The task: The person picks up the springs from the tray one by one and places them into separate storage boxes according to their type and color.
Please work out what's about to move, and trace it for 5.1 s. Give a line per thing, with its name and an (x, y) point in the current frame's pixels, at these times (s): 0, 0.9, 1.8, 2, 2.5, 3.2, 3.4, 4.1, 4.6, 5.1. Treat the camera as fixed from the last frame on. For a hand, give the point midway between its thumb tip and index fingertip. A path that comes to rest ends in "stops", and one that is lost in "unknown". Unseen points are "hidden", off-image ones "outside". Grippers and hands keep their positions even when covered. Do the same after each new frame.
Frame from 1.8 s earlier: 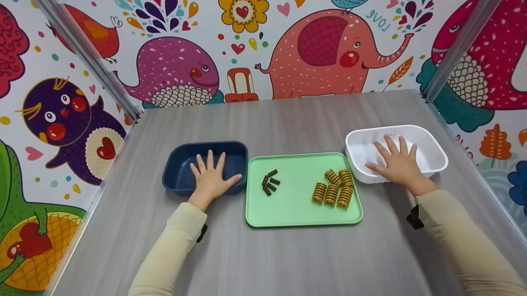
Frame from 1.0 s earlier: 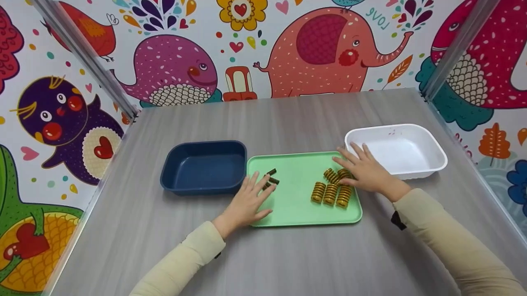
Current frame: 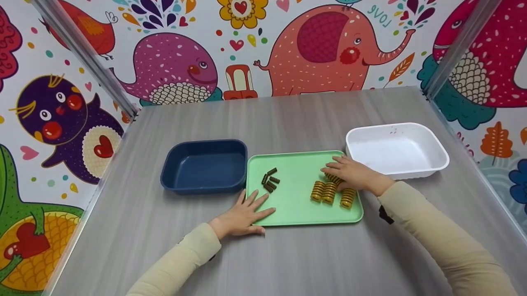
large gold spring: (333, 177) (332, 176) (332, 170) (336, 165) (344, 153) (366, 143) (369, 145) (379, 154) stops
left hand: (271, 224) (260, 231) (260, 233) unknown
right hand: (330, 184) (332, 181) (333, 175) (335, 171) (343, 159) (366, 149) (369, 151) (379, 157) stops

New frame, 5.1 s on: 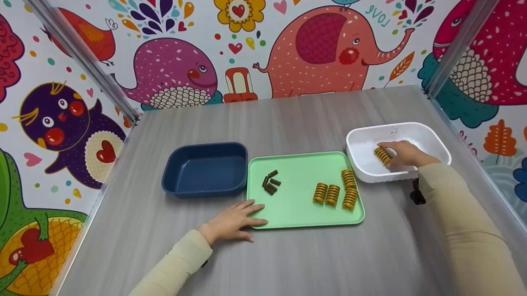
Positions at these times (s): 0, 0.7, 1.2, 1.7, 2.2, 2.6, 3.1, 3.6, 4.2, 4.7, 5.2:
large gold spring: (319, 193) (319, 193) (319, 193) (319, 193) (319, 193) (319, 191) (319, 185) (328, 166) (350, 146) (367, 139) (368, 149)
right hand: (383, 159) (371, 149) (330, 181) (319, 195) (317, 198) (317, 199) (317, 190) (325, 170) (348, 152) (365, 146) (367, 154)

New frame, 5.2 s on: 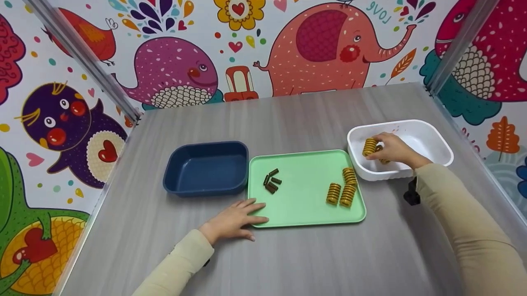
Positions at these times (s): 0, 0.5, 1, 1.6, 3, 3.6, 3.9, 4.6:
right hand: (368, 152) (366, 158) (367, 162) (370, 160) (354, 167) (334, 191) (332, 196) (328, 199)

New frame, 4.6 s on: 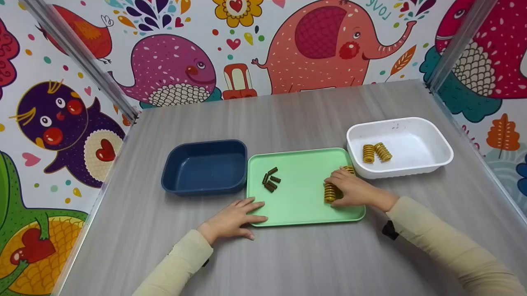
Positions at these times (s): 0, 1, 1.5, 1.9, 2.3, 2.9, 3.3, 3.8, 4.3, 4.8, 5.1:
large gold spring: (329, 192) (327, 188) (332, 173) (344, 160) (364, 141) (386, 131) (393, 136) (397, 145) (394, 151) stops
right hand: (327, 197) (324, 193) (330, 178) (341, 165) (361, 147) (383, 137) (389, 140) (392, 151) (391, 157) stops

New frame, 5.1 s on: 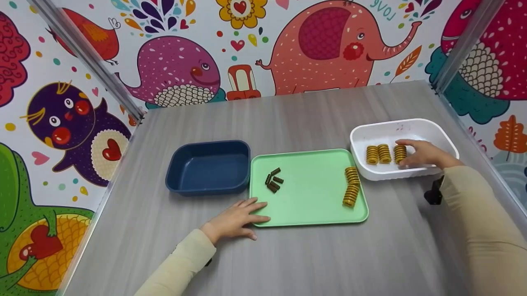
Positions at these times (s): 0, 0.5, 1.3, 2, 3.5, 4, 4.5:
large gold spring: (351, 195) (351, 195) (351, 195) (351, 195) (340, 192) (335, 191) (331, 189)
right hand: (396, 158) (393, 154) (374, 157) (354, 186) (336, 195) (333, 196) (328, 196)

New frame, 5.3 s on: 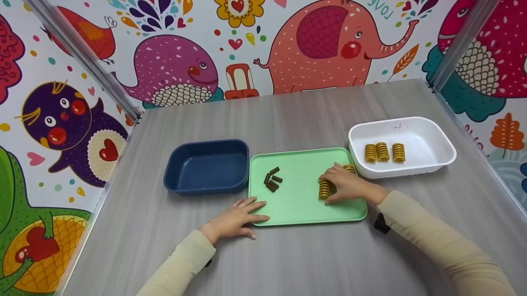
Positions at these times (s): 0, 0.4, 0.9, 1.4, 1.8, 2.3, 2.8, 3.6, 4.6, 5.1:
large gold spring: (324, 189) (324, 186) (329, 179) (336, 169) (348, 153) (372, 136) (394, 132) (415, 140) (405, 149) (404, 149)
right hand: (322, 195) (322, 193) (326, 185) (334, 174) (345, 160) (368, 143) (389, 139) (410, 146) (402, 155) (400, 153)

